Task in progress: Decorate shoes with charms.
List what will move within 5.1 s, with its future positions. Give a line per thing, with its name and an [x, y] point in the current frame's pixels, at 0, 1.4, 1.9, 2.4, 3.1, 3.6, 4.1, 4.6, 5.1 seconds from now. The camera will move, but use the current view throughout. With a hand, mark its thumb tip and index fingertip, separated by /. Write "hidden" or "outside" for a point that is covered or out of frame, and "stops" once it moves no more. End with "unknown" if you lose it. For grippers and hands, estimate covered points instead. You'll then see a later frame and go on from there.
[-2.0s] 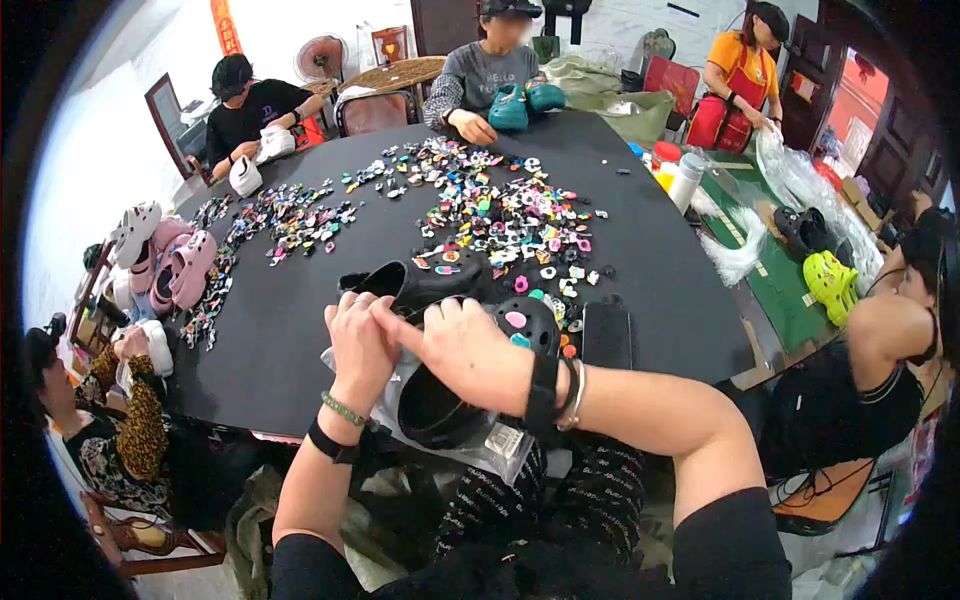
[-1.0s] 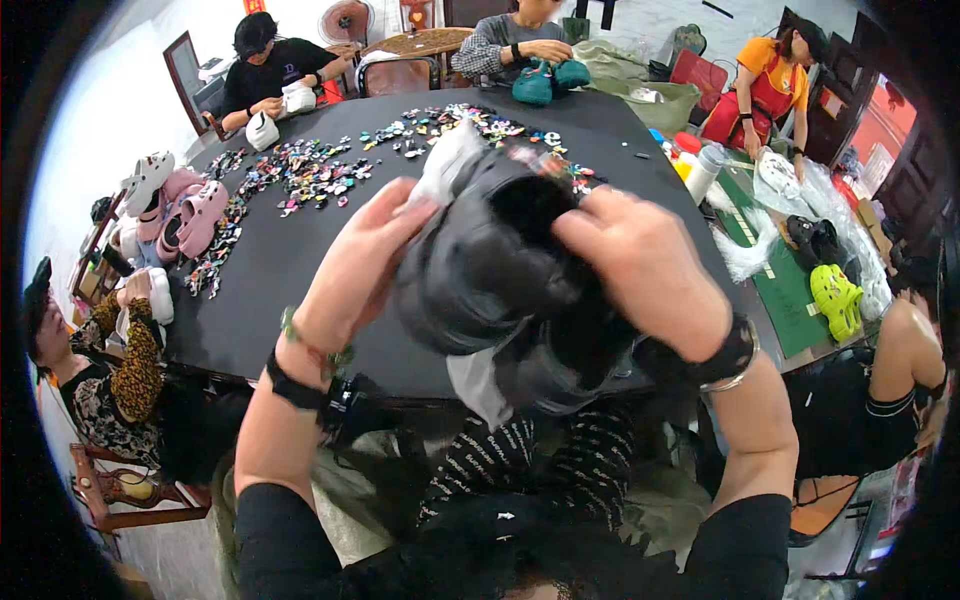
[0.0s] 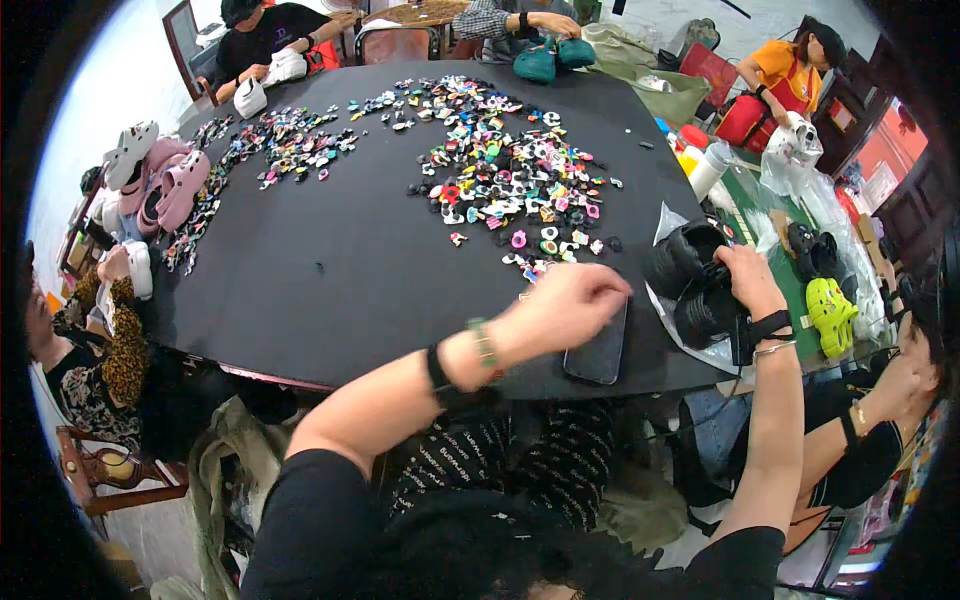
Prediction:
white patterned charm: hidden [530, 297] [530, 297] [532, 299] [498, 299] [472, 299] [469, 300] [464, 298] [470, 306]
orange oval charm: hidden [526, 331] [526, 331] [526, 331] [524, 330] [517, 313] hidden hidden hidden
round orange charm: hidden [560, 320] [560, 320] [560, 320] [560, 320] [560, 320] [560, 320] [561, 323] [492, 299]
left hand: [615, 298]/[619, 291] [432, 252]/[437, 247] [491, 272]/[504, 280] [485, 272]/[493, 281] [484, 279]/[498, 281] [492, 284]/[503, 298] [492, 282]/[495, 299] [491, 280]/[493, 297] [493, 275]/[506, 300]
right hand: [735, 266]/[722, 256] [574, 262]/[577, 259] [593, 258]/[589, 250] [549, 304]/[549, 296] [536, 325]/[537, 310] [533, 325]/[530, 316] [570, 308]/[574, 297] [562, 327]/[569, 316] [518, 298]/[510, 281]

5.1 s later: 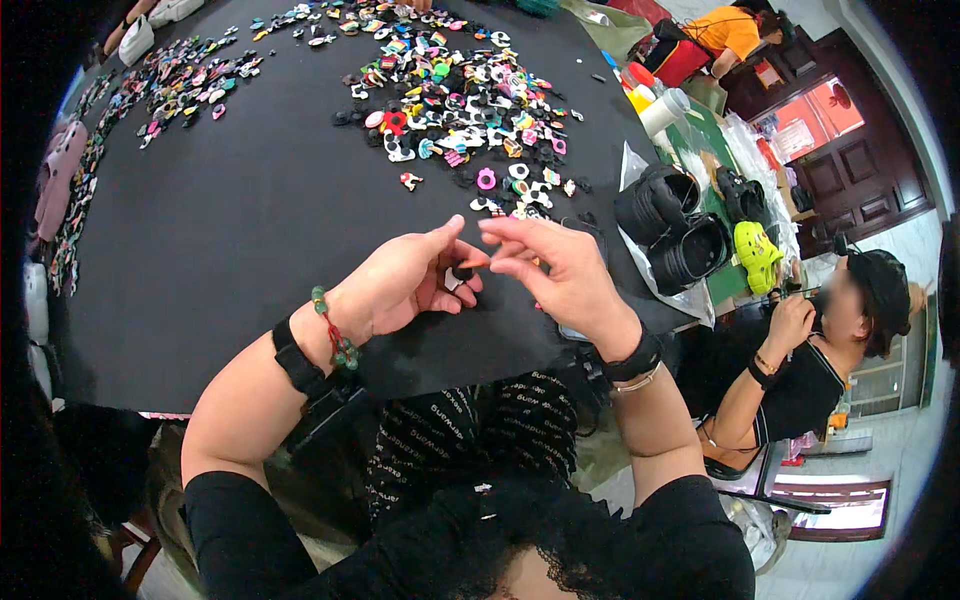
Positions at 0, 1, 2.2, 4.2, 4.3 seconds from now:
round orange charm: [473, 264] [434, 264] hidden hidden hidden
orange and yellow charm: [531, 253] [525, 228] hidden hidden hidden
left hand: [465, 230]/[484, 261] [455, 221]/[458, 263] [463, 237]/[467, 277] [377, 139]/[364, 158] [394, 155]/[377, 148]
right hand: [506, 259]/[496, 240] [523, 237]/[521, 221] [525, 271]/[528, 258] [481, 208]/[492, 201] [484, 208]/[496, 200]

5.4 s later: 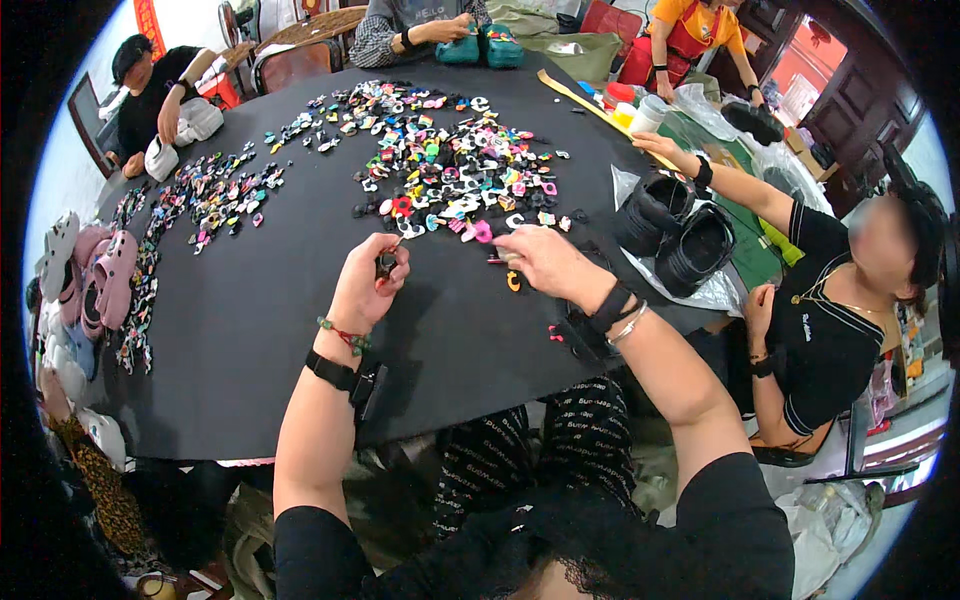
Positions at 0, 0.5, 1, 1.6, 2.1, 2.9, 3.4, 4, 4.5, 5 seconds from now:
left hand: [393, 236]/[395, 246] [386, 225]/[384, 249] [445, 264]/[439, 228] [437, 241]/[461, 271] [448, 243]/[454, 280] [454, 247]/[477, 271] [438, 241]/[439, 282] [475, 264]/[489, 268] [451, 253]/[455, 276] [453, 254]/[468, 285]
right hand: [513, 261]/[503, 248] [508, 250]/[513, 240] [486, 236]/[493, 235] [490, 227]/[484, 220] [533, 260]/[532, 246] [495, 245]/[489, 242] [530, 261]/[538, 246] [506, 254]/[500, 254] [544, 269]/[550, 246] [537, 230]/[533, 230]

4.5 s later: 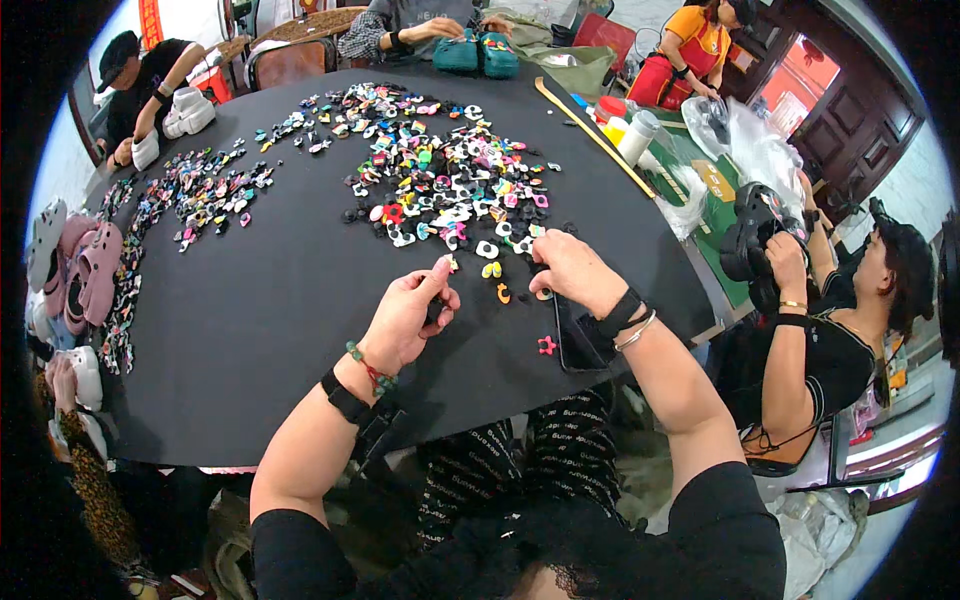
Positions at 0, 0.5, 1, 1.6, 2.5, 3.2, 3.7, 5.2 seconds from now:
left hand: [445, 263]/[448, 286] [447, 263]/[461, 296] [440, 271]/[456, 286] [428, 261]/[432, 290] [433, 260]/[441, 290] [438, 265]/[439, 293] [442, 268]/[441, 295] [463, 286]/[462, 295]
right hand: [536, 281]/[543, 259] [532, 243]/[527, 242] [512, 259]/[524, 249] [540, 248]/[548, 244] [547, 262]/[556, 247] [529, 235]/[538, 230] [544, 223]/[542, 216] [479, 295]/[470, 285]

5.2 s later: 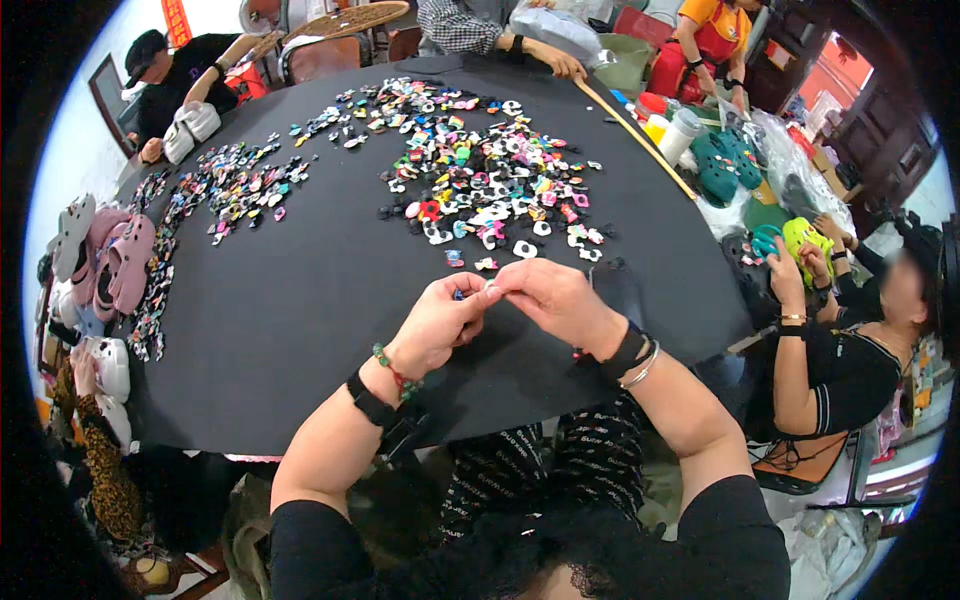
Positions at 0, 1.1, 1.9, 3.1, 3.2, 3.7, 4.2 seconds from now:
round green charm: hidden [443, 278] [488, 390] [440, 386] stops
left hand: [494, 287]/[493, 296] [443, 254]/[447, 272] [493, 347]/[492, 372] [428, 345]/[446, 343] [418, 344]/[442, 353] [408, 342]/[435, 378] [413, 345]/[439, 380]
right hand: [510, 297]/[501, 286] [626, 250]/[626, 244] [570, 288]/[568, 275] [602, 217]/[604, 209] [579, 230]/[588, 221] [608, 222]/[608, 215] [567, 240]/[582, 226]

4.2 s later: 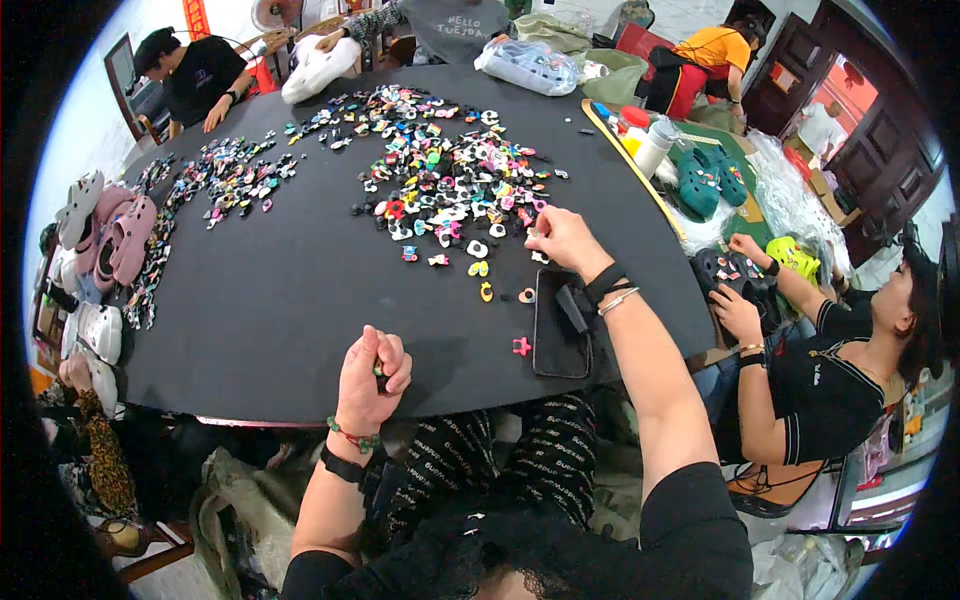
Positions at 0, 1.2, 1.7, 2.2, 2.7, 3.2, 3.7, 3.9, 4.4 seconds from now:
tan ring charm: [526, 295] [526, 295] [498, 309] [458, 328] [405, 353] hidden hidden hidden hidden
left hand: [361, 326]/[383, 360] [365, 326]/[382, 362] [366, 323]/[384, 359] [370, 325]/[386, 361] [405, 337]/[426, 379] [369, 330]/[375, 345] [411, 356]/[398, 346] [413, 354]/[400, 349] [322, 414]/[331, 429]
right hand: [529, 245]/[545, 232] [528, 276]/[536, 258] [542, 249]/[547, 238] [515, 284]/[517, 275] [427, 361]/[415, 342] [485, 267]/[485, 259] [499, 249]/[505, 239] [501, 252]/[509, 241] [502, 235]/[502, 228]

